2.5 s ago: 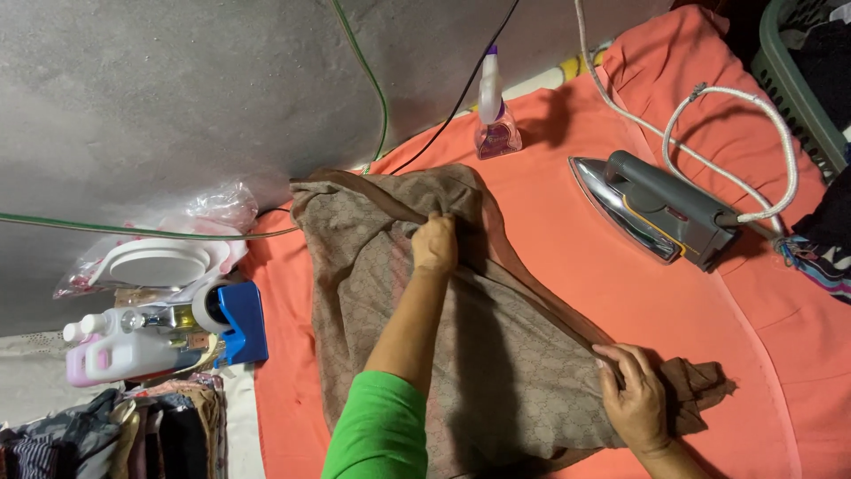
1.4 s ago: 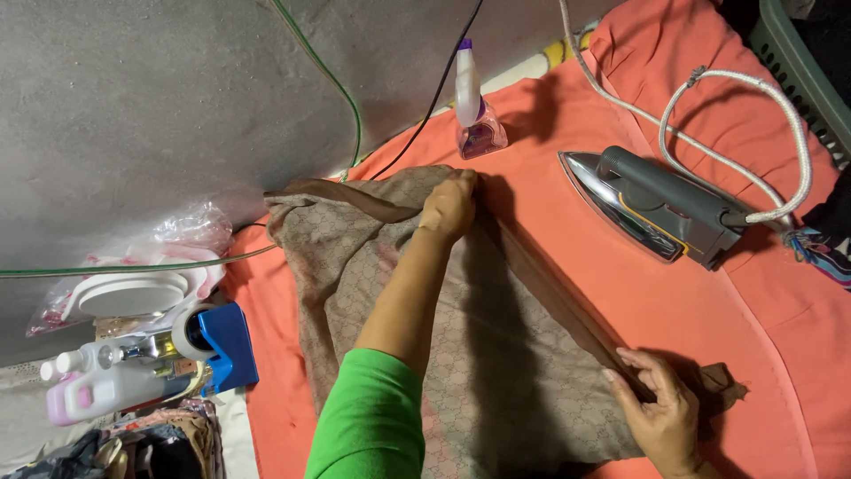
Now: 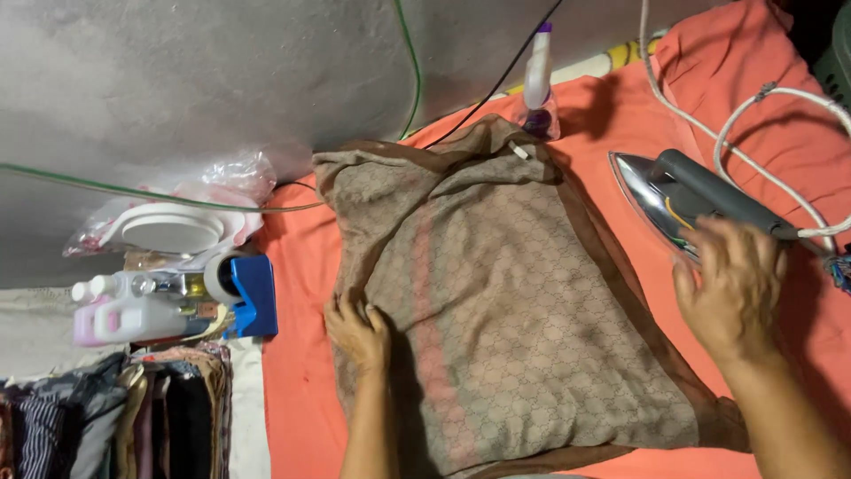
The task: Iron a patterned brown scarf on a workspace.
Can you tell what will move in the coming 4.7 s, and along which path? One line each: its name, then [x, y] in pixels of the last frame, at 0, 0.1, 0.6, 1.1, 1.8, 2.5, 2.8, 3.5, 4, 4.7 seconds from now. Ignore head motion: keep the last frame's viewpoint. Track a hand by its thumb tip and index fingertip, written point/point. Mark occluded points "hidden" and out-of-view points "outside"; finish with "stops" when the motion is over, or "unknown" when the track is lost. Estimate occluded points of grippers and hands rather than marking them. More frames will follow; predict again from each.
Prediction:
brown patterned scarf: [499, 313] [506, 312] [489, 306] [475, 299] [463, 293] [464, 306] [462, 309] [459, 316] [463, 296] [455, 289]
grey electric iron: [698, 206] [692, 208] [691, 240] [573, 326] [515, 297] [589, 259] [547, 311] [452, 294] [412, 279] [368, 298]
left hand: [374, 305]/[351, 288] [355, 313]/[330, 303] [342, 292]/[345, 301] [352, 294]/[347, 296] [292, 272]/[291, 273] [307, 375]/[301, 375] [350, 417]/[339, 431] [360, 452]/[360, 450] [332, 377]/[320, 373] [319, 398]/[326, 397]
right hand: [677, 258]/[696, 242] [674, 221]/[701, 196] [659, 226]/[712, 223] [528, 345]/[556, 318] [464, 319]/[486, 294] [531, 271]/[567, 244] [506, 345]/[520, 305] [405, 317]/[419, 289] [368, 298]/[383, 271] [323, 323]/[333, 298]

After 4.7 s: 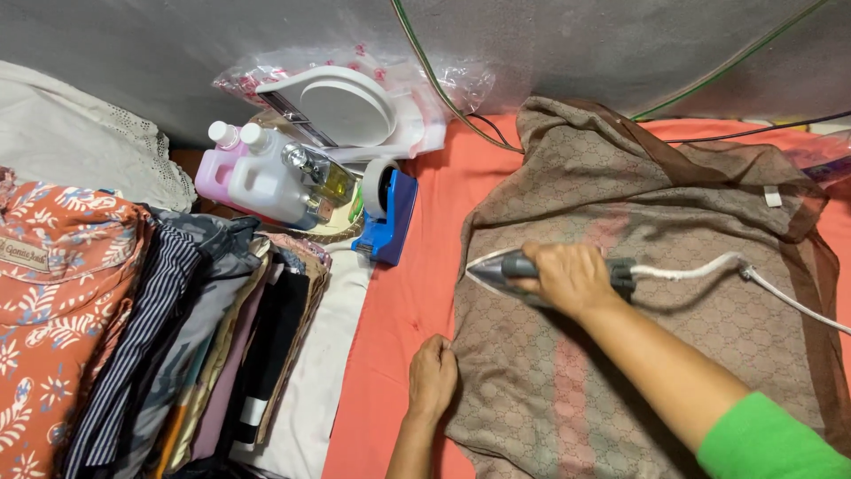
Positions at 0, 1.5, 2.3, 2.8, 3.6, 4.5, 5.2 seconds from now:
brown patterned scarf: [645, 313] [650, 330] [650, 330] [650, 330] [655, 341] [666, 395] [661, 402]
grey electric iron: [548, 277] [641, 297] [763, 315] [850, 312] outside outside outside
left hand: [444, 349]/[445, 350] [530, 326]/[515, 288] [534, 329]/[512, 286] [533, 329]/[511, 286] [486, 328]/[465, 302] [478, 338]/[472, 323] [589, 420]/[597, 399]
right hand: [512, 282]/[531, 262] [595, 282]/[633, 279] [716, 289]/[765, 280] [808, 285]/outside outside outside [794, 365]/[806, 350]

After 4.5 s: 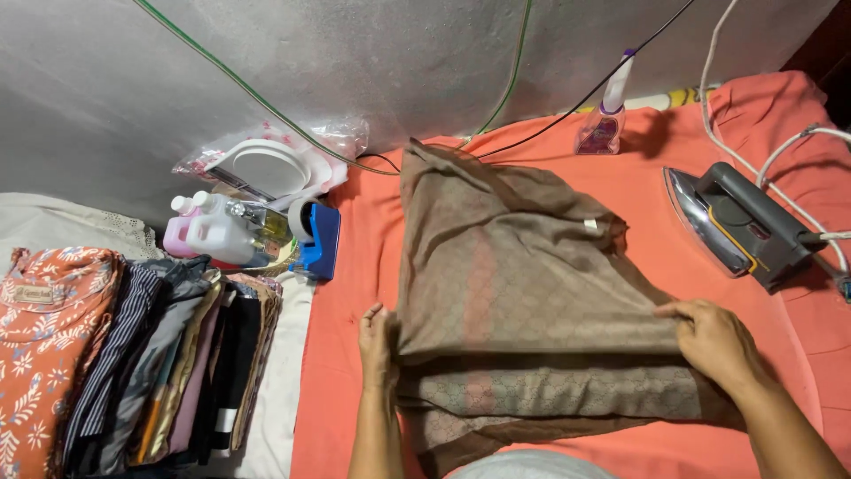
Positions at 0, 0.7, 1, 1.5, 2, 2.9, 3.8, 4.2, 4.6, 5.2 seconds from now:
brown patterned scarf: [532, 313] [532, 320] [527, 317] [526, 316] [534, 308] [534, 295] [536, 298] [543, 295] [541, 285] [527, 281]
left hand: [383, 313]/[381, 305] [466, 342]/[466, 323] [490, 329]/[488, 296] [493, 334]/[490, 299] [493, 334]/[489, 298] [494, 329]/[487, 296] [444, 306]/[446, 292] [421, 312]/[417, 295] [415, 222]/[412, 219] [364, 193]/[372, 196]
right hand: [688, 319]/[661, 303] [608, 260]/[615, 247] [539, 315]/[544, 307] [574, 232]/[581, 227] [636, 176]/[652, 169] [609, 178]/[606, 175] [591, 218]/[602, 209] [642, 229]/[642, 224] [588, 195]/[589, 183] [631, 173]/[636, 171]

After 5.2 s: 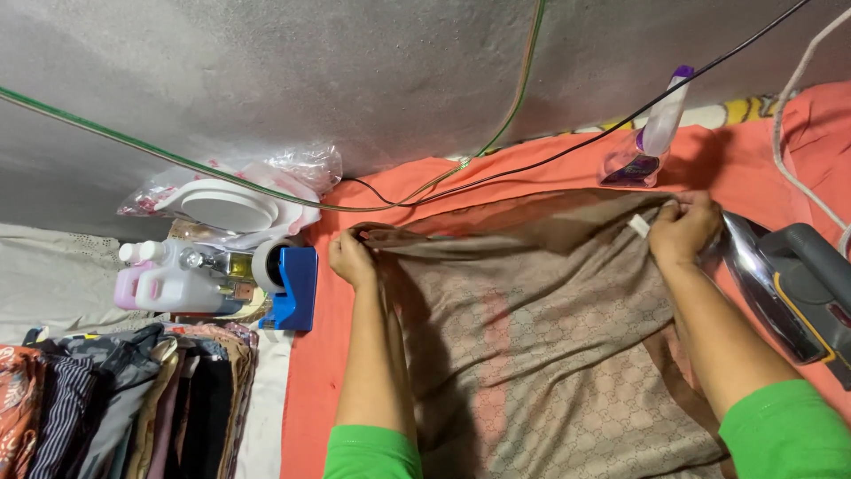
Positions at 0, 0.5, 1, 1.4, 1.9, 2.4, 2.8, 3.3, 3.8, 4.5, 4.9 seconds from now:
brown patterned scarf: [539, 339] [538, 336] [538, 336] [538, 336] [547, 358] [551, 376] [547, 366] [547, 365] [546, 360] [554, 351] [542, 342]
purple and clear spray bottle: [641, 144] [642, 140] [702, 115] [706, 126] stops
left hand: [346, 230]/[356, 232] [397, 242]/[374, 227] [388, 303]/[375, 287] [392, 356]/[381, 363] [390, 368]/[385, 371] [413, 363]/[391, 343] [567, 341]/[574, 321] [561, 346]/[574, 313] [513, 270]/[523, 248] [420, 243]/[415, 219] [393, 245]/[389, 235]
right hand: [672, 204]/[679, 203] [617, 168]/[694, 129] [695, 145]/[764, 106] [629, 321]/[657, 307] [683, 356]/[706, 336] [706, 311]/[719, 299] [660, 237]/[661, 222] [611, 266]/[630, 248] [607, 257]/[633, 246] [679, 231]/[685, 217] [664, 197]/[670, 191]

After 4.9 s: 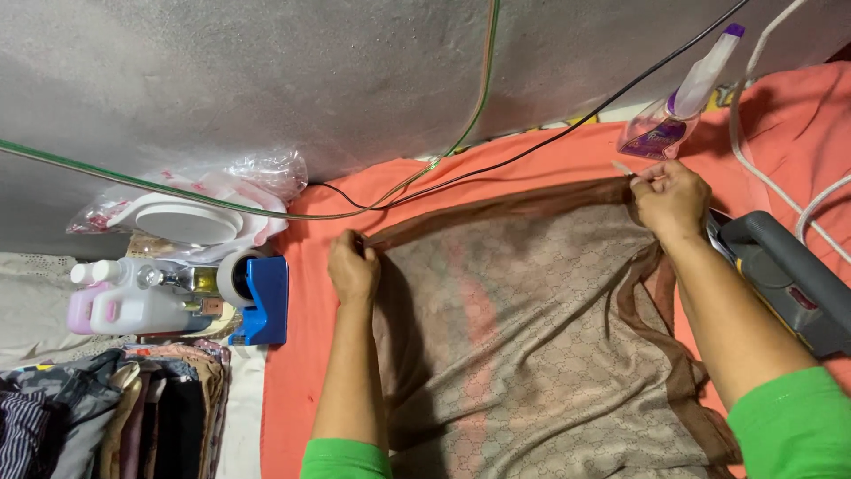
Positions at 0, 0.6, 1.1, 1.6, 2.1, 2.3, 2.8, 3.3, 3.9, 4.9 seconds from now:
brown patterned scarf: [521, 339] [528, 347] [538, 357] [538, 386] [541, 372] [537, 365] [537, 365] [537, 365] [537, 365] [539, 351]
grey electric iron: [785, 282] [785, 282] [785, 282] [785, 282] [785, 282] [785, 282] [765, 284] [642, 355] [633, 239] [645, 342]
left hand: [367, 250]/[363, 240] [373, 339]/[349, 333] [385, 368]/[378, 355] [473, 397]/[470, 358] [528, 437]/[535, 379] [524, 439]/[533, 377] [541, 464]/[570, 436] [548, 463]/[569, 437] [545, 462]/[560, 440] [392, 290]/[396, 290]
right hand: [633, 187]/[639, 181] [645, 338]/[674, 318] [678, 339]/[704, 312] [665, 351]/[671, 330] [660, 276]/[638, 258] [695, 303]/[689, 288] [733, 248]/[793, 249] [596, 355]/[623, 315] [592, 222]/[633, 198] [600, 347]/[620, 310]

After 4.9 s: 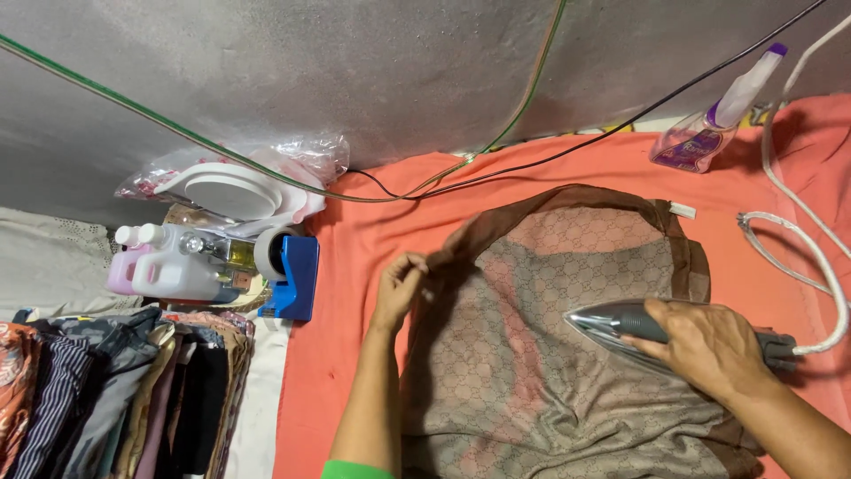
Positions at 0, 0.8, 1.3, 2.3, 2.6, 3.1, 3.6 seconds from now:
brown patterned scarf: [558, 343] [563, 365] [582, 347] [559, 341] [558, 353] [553, 357] [541, 357]
grey electric iron: [672, 338] [673, 344] [675, 318] [620, 287] [616, 280] [665, 337] [558, 303]
left hand: [422, 269]/[425, 269] [488, 297]/[481, 292] [460, 201]/[463, 192] [413, 259]/[393, 263] [419, 338]/[410, 345] [394, 379]/[392, 378] [398, 386]/[393, 384]
right hand: [627, 339]/[649, 307] [618, 351]/[651, 320] [621, 327]/[649, 297] [576, 297]/[600, 272] [566, 284]/[596, 258] [612, 344]/[638, 319] [512, 319]/[537, 290]

